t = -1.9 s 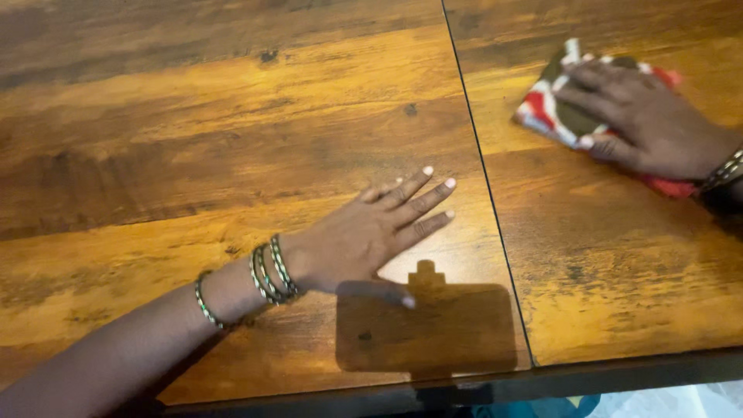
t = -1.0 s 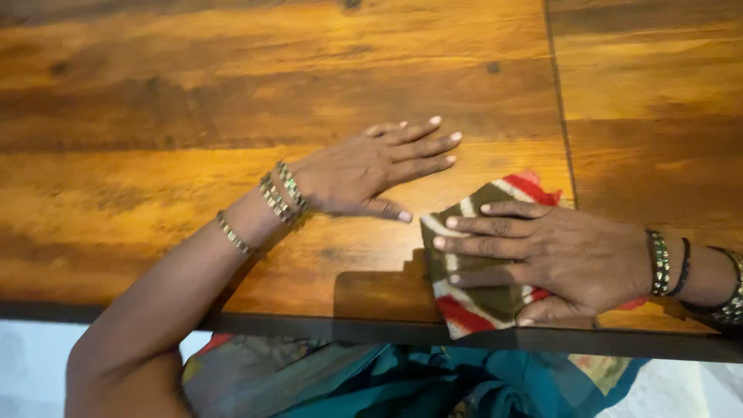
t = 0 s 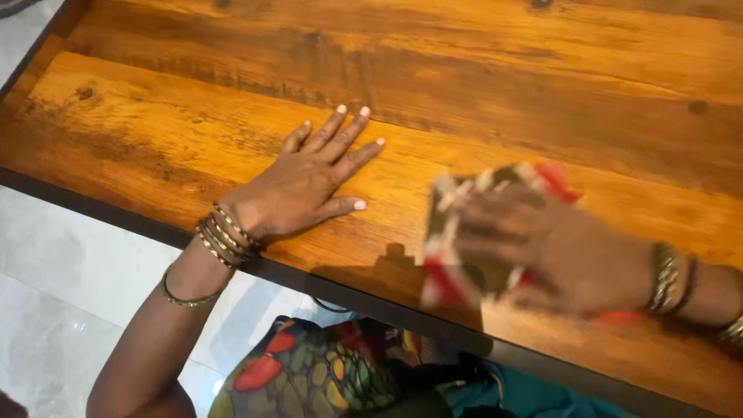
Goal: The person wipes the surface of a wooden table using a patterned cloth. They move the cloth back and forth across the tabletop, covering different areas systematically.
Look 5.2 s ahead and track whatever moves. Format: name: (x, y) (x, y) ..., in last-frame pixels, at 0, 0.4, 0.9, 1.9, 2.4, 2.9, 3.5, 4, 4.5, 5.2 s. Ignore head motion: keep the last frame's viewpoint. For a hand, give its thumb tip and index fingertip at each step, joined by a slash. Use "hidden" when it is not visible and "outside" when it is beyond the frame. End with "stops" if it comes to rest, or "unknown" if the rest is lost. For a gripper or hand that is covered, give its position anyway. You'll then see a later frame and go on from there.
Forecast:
olive, red and white patterned cloth: (505, 238) (505, 140) (455, 232) (339, 226) (487, 293) (618, 393) (415, 298) (578, 351) (692, 390) (336, 265)
left hand: (367, 205)/(379, 142) (322, 235)/(343, 173) (293, 224)/(280, 183) (278, 259)/(256, 255) (266, 265)/(248, 255) (236, 275)/(239, 261) (236, 269)/(244, 259) (240, 264)/(248, 253) (240, 254)/(253, 247) (236, 298)/(257, 245)
right hand: (496, 296)/(453, 243) (483, 188)/(457, 135) (452, 283)/(412, 233) (318, 281)/(287, 238) (479, 340)/(446, 293) outside/(627, 391) (334, 308)/(343, 266) (478, 341)/(509, 310) outside/(674, 380) (274, 275)/(278, 241)

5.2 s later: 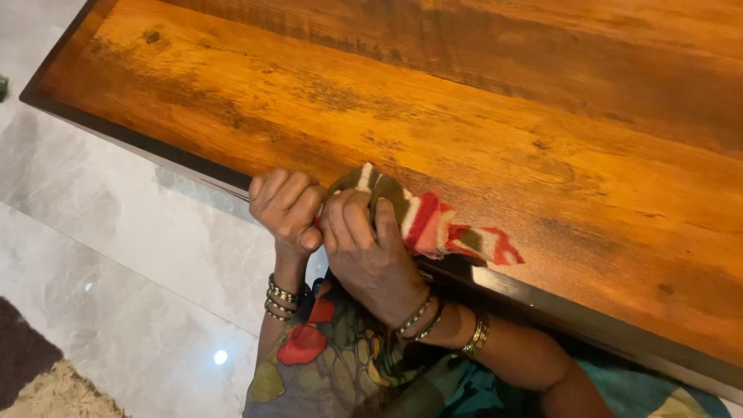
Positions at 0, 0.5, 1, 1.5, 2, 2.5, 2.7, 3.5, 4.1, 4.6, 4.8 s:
olive, red and white patterned cloth: (404, 218) (624, 303) outside (420, 216) (581, 274) outside (662, 316) (471, 240) outside outside outside
left hand: (318, 236)/(321, 197) (318, 227)/(311, 205) (334, 192)/(318, 202) (320, 210)/(315, 209) (319, 207)/(316, 209) (315, 197)/(319, 208) (313, 197)/(318, 208) (318, 209)/(321, 203) (305, 200)/(300, 208) (312, 202)/(323, 206) (311, 201)/(323, 207)
right hand: (340, 225)/(348, 191) (513, 301)/(551, 269) (694, 345)/(721, 330) (351, 233)/(368, 200) (485, 305)/(507, 260) (686, 382)/(742, 331) (599, 354)/(655, 307) (425, 265)/(441, 236) outside outside (706, 383)/outside

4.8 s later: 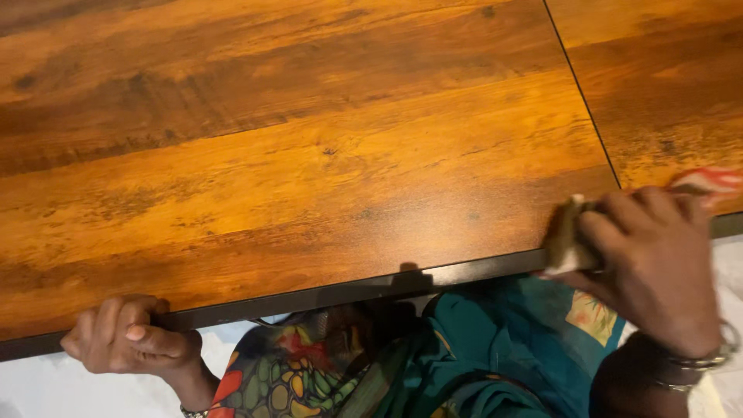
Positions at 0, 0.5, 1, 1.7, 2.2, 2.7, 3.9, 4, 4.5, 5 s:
olive, red and white patterned cloth: (621, 223) (499, 242) (366, 261) (345, 270) (546, 237) (606, 229) (644, 225) (598, 230) (468, 245) (645, 223)
left hand: (128, 321)/(169, 306) (123, 325)/(168, 310) (121, 333)/(163, 310) (128, 333)/(163, 308) (129, 331)/(164, 307) (160, 302)/(180, 310) (411, 303)/(365, 281) (412, 307)/(366, 284) (405, 313)/(399, 236) (405, 311)/(408, 220)
right hand: (544, 279)/(583, 225) (436, 296)/(454, 253) (314, 295)/(320, 281) (308, 303)/(315, 294) (491, 291)/(526, 247) (540, 271)/(577, 222) (601, 276)/(619, 226) (557, 283)/(571, 236) (443, 293)/(441, 252) (601, 280)/(625, 222)

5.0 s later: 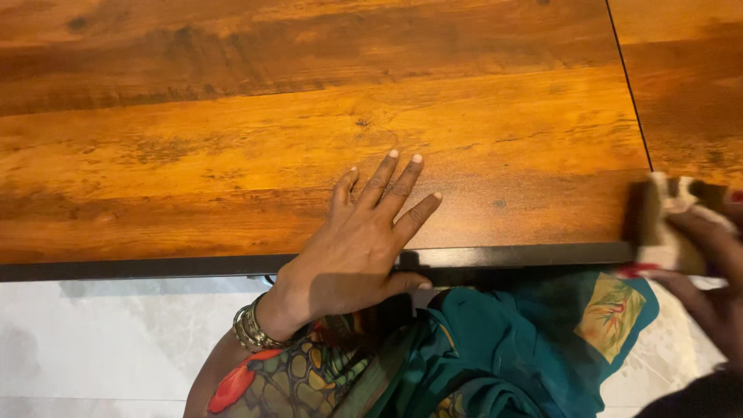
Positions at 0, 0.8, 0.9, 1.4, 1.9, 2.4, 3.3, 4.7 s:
olive, red and white patterned cloth: (685, 223) (577, 223) (637, 226) (551, 226) (541, 228) (626, 208) (503, 218) (402, 175)
left hand: (423, 284)/(437, 194) (426, 283)/(435, 198) (425, 281)/(435, 197) (426, 285)/(435, 199) (428, 288)/(432, 199) (433, 286)/(433, 202) (426, 244)/(426, 169) (337, 224)/(327, 150)
right hand: (629, 278)/(662, 221) (541, 287)/(556, 227) (593, 284)/(617, 225) (513, 282)/(530, 223) (524, 284)/(523, 224) (580, 251)/(595, 192) (537, 242)/(525, 213) (392, 242)/(345, 222)

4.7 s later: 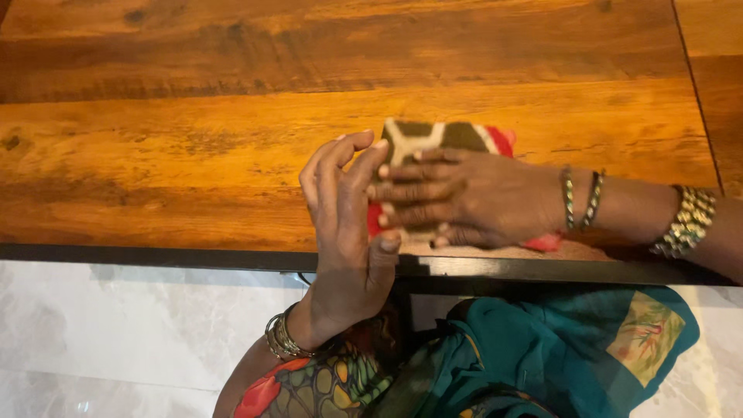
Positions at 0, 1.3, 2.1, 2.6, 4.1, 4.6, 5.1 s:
olive, red and white patterned cloth: (447, 180) (532, 63) (604, 58) (545, 184) (520, 178) (614, 75) (535, 155)
left hand: (395, 228)/(381, 152) (423, 214)/(394, 150) (471, 273)/(471, 201) (466, 260)/(445, 215) (439, 210)/(399, 128) (445, 224)/(428, 190) (442, 226)/(427, 196)
right hand: (432, 248)/(385, 224) (490, 110)/(461, 66) (560, 113)/(531, 61) (544, 243)/(494, 227) (518, 234)/(469, 205) (558, 109)/(544, 60) (524, 208)/(482, 175)

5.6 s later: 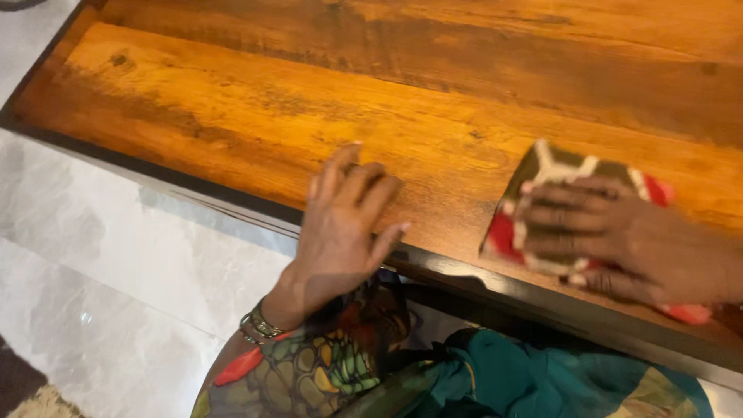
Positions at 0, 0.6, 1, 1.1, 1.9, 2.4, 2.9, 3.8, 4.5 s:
olive, red and white patterned cloth: (580, 221) (454, 170) (463, 110) (487, 87) (472, 88) (559, 193) (646, 198) (578, 224) (497, 281)
left hand: (409, 228)/(400, 185) (359, 242)/(334, 174) (363, 246)/(338, 176) (357, 243)/(336, 177) (340, 230)/(333, 175) (344, 243)/(333, 177) (342, 228)/(358, 172) (356, 243)/(379, 177) (338, 267)/(331, 158)
right hand: (573, 270)/(527, 240) (436, 222)/(401, 192) (429, 145)/(410, 108) (440, 119)/(428, 77) (442, 113)/(419, 80) (539, 237)/(501, 181) (604, 205)/(582, 150) (545, 233)/(507, 192) (447, 312)/(451, 270)

